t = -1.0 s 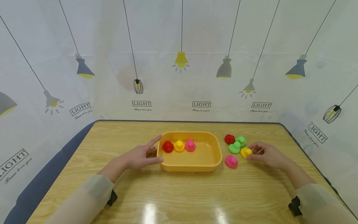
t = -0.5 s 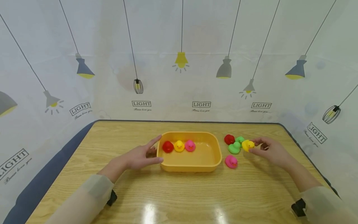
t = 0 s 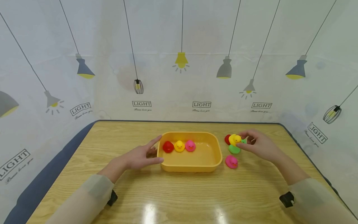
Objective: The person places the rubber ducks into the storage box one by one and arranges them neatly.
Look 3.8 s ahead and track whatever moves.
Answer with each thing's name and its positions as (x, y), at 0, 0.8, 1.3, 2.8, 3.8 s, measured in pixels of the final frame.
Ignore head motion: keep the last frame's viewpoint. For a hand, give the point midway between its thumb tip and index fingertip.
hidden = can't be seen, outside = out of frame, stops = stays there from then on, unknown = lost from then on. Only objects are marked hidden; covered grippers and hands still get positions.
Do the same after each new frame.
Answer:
yellow rubber duck: (235, 140) (211, 136) (202, 143) (200, 146) (201, 146)
right hand: (234, 140) (212, 136) (203, 141) (202, 145) (201, 145)

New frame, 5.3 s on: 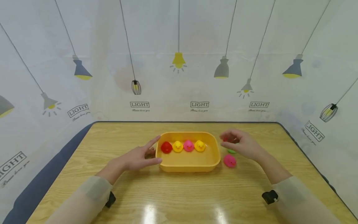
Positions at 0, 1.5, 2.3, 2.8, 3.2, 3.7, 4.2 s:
pink rubber duck: (230, 161) (230, 161) (230, 161) (230, 161) (233, 157) (230, 150) (216, 147)
right hand: (219, 139) (230, 157) (229, 161) (229, 161) (232, 156) (229, 150) (216, 148)

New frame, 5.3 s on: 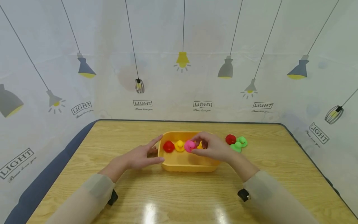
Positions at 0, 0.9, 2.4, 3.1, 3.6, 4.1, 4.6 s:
pink rubber duck: (190, 146) (174, 156) (169, 157) stops
right hand: (191, 147) (174, 154) (175, 154) (203, 149) (230, 154) (247, 154) (247, 141)

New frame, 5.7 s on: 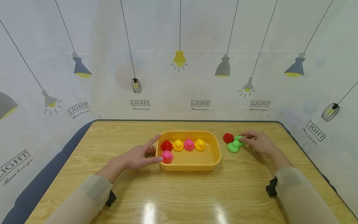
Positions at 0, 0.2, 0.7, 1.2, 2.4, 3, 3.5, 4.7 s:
green rubber duck: (239, 140) (240, 140) (241, 140) (246, 138) (215, 139) (197, 148) (186, 152) (179, 157)
right hand: (237, 136) (238, 135) (238, 138) (242, 135) (215, 141) (197, 148) (187, 152) (180, 156)

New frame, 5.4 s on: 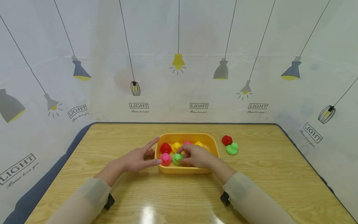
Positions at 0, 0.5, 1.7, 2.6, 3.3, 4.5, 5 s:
right hand: (179, 156) (179, 156) (212, 152) (238, 145) (232, 143) (228, 150) (227, 152)

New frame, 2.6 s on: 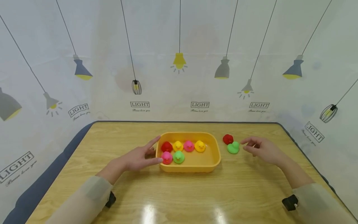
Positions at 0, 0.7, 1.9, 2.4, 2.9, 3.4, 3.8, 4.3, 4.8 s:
green rubber duck: (233, 148) (233, 148) (229, 151) (229, 151) (232, 148) (230, 144) (221, 142) (211, 146) (206, 149)
right hand: (239, 144) (233, 142) (229, 149) (228, 151) (230, 146) (229, 143) (221, 143) (212, 147) (206, 149)

